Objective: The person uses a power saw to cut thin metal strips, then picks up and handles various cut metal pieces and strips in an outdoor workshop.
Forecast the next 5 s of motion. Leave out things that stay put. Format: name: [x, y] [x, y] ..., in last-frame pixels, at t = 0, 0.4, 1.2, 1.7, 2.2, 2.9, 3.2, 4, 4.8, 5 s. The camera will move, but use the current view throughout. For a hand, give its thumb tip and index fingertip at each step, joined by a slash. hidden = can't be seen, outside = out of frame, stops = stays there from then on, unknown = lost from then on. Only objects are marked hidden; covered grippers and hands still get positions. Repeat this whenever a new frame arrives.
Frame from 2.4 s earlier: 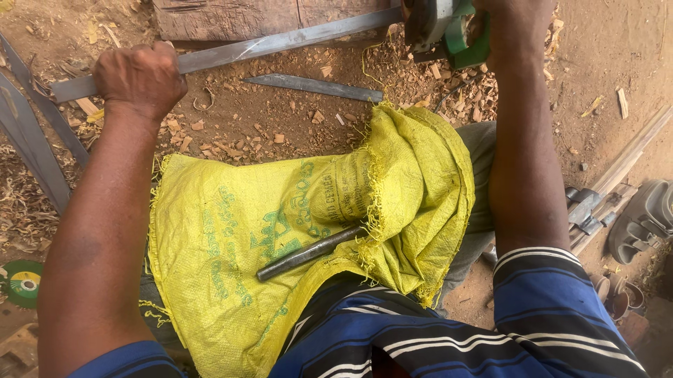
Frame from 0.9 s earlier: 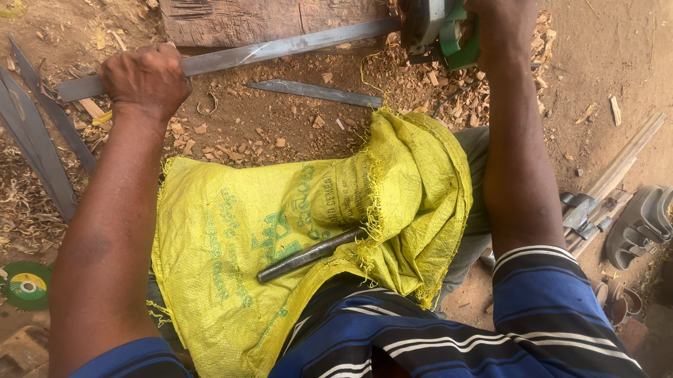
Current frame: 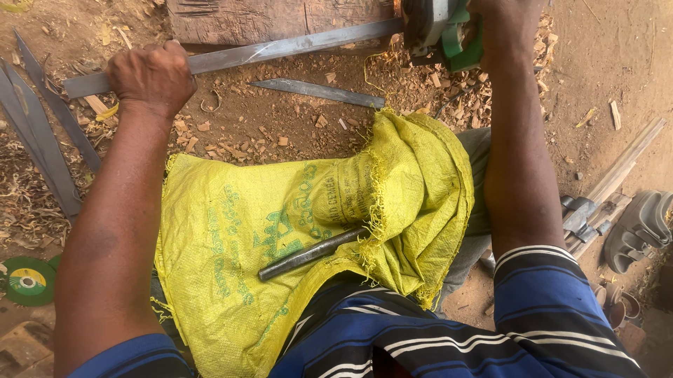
green power saw: [446, 25] [448, 23] [451, 19] [454, 19] [456, 14] [461, 14] [465, 9] [483, 3] [471, 22] [467, 24]
long grey metal strip: [242, 55] [243, 53] [244, 53] [244, 52] [244, 48] [244, 49] [246, 48] [265, 40] [358, 24] [367, 24]
left hand: [180, 58]/[163, 70] [176, 52]/[162, 71] [176, 52]/[163, 68] [176, 50]/[162, 68] [173, 49]/[161, 67] [173, 49]/[161, 66] [172, 47]/[162, 64] [213, 94]/[198, 90] [343, 79]/[342, 87] [358, 65]/[354, 73]
right hand: [474, 10]/[479, 7] [474, 11]/[482, 5] [477, 6]/outside [480, 5]/outside [480, 2]/outside [480, 6]/[486, 4] [482, 5]/[486, 1] outside outside outside/[500, 2]

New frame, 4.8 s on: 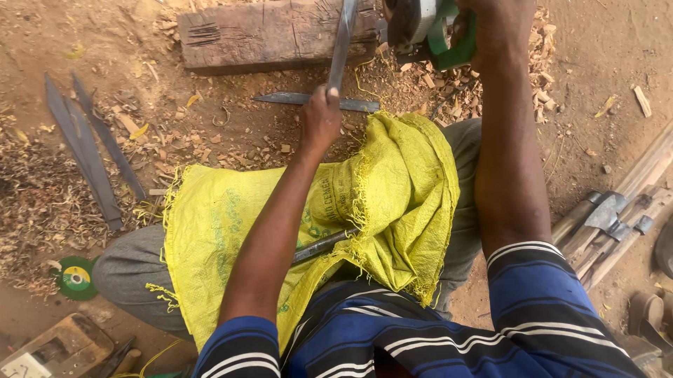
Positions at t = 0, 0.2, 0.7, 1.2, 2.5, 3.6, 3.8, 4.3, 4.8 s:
green power saw: [433, 26] [432, 28] [433, 29] [429, 26] [413, 19] stops
long grey metal strip: [342, 42] [352, 41] [376, 45] stops
left hand: [333, 91]/[335, 99] [348, 78]/[346, 86] [364, 82]/[362, 83] [364, 90]/[357, 87] [367, 92]/[363, 94] stops
right hand: outside/[465, 1] outside/[459, 5] outside outside outside outside outside outside outside

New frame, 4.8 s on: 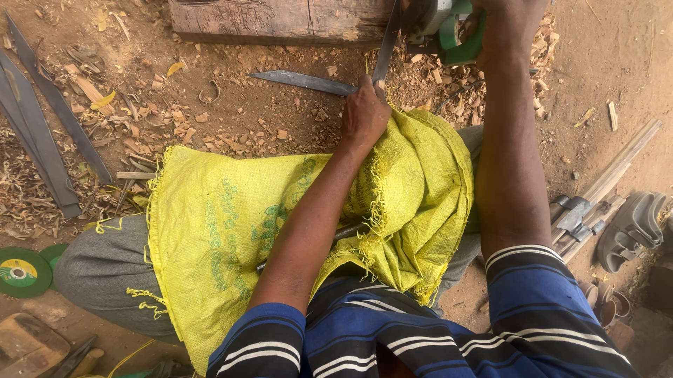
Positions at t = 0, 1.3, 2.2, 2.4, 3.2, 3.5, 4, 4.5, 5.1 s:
green power saw: [448, 24] [459, 34] [460, 34] [457, 35] [462, 27] [461, 26] [463, 21] [462, 15] [466, 11]
left hand: [379, 88]/[373, 87] [379, 84]/[375, 84] [376, 74]/[374, 75] [378, 70]/[376, 72] [378, 74]/[374, 75] stops
right hand: outside/[481, 1] [480, 22]/[490, 11] [474, 30]/[479, 20] [474, 29]/[480, 20] [478, 19]/[483, 15] [477, 21]/[483, 11] [476, 12]/[482, 14] [477, 8]/[484, 6] [478, 6]/[486, 0]

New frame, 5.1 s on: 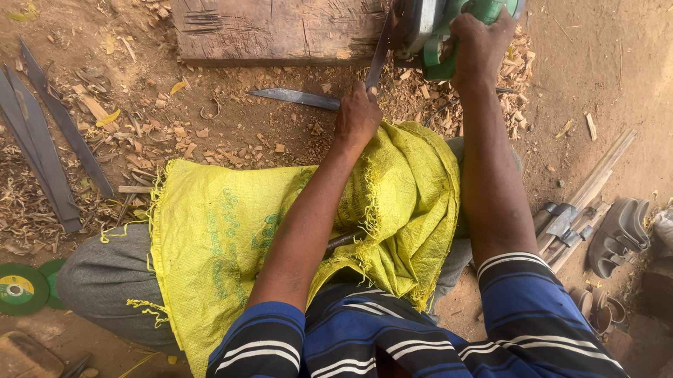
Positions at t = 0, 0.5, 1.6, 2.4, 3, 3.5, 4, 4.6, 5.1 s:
green power saw: [446, 29] [445, 28] [444, 19] [447, 27] [446, 24] [443, 27] [429, 39] [426, 42] [439, 30]
right hand: [456, 25]/[463, 20] [458, 19]/[462, 18] [461, 5]/[464, 5] [460, 18]/[464, 19] [457, 14]/[461, 17] [459, 15]/[464, 11] [454, 11]/outside [453, 3]/[463, 1] [456, 17]/[460, 12]

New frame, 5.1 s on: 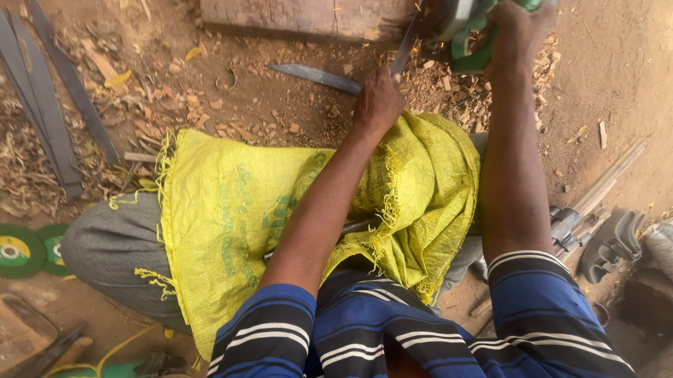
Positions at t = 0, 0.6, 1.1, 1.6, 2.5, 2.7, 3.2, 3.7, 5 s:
green power saw: [475, 25] [499, 14] [495, 18] [490, 25] [631, 89] [582, 133] [527, 155] [526, 165] [576, 179]
long grey metal strip: [407, 44] [421, 24] [419, 22] [415, 20] outside outside outside outside [285, 3]
left hand: [393, 82]/[389, 79] [399, 75]/[394, 79] [393, 73]/[389, 73] [391, 68]/[388, 71] [300, 53]/[283, 52] [286, 58]/[268, 55] [262, 61]/[245, 59] [221, 75]/[193, 74] [240, 90]/[210, 86]
right hand: [495, 13]/[500, 8] [505, 20]/[510, 10] [501, 25]/[506, 18] [499, 32]/[505, 26] [641, 104]/[637, 112] [599, 142]/[592, 150] [556, 176]/[552, 177] [545, 192]/[539, 179] [311, 308]/[288, 303]

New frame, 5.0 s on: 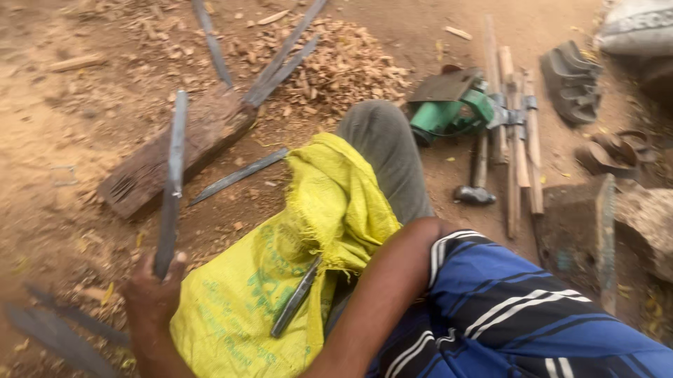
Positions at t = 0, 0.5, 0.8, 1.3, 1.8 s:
long grey metal strip: [173, 189] [194, 182] [175, 178] [132, 221] [115, 276]
left hand: [185, 258]/[169, 270] [197, 249]/[185, 256] [182, 240]/[179, 246] [127, 236]/[150, 233] [129, 267]/[145, 273]
right hand: [222, 376]/outside [219, 149]/[180, 135] [188, 139]/[174, 130] [142, 223]/[156, 224] [275, 147]/[284, 154]

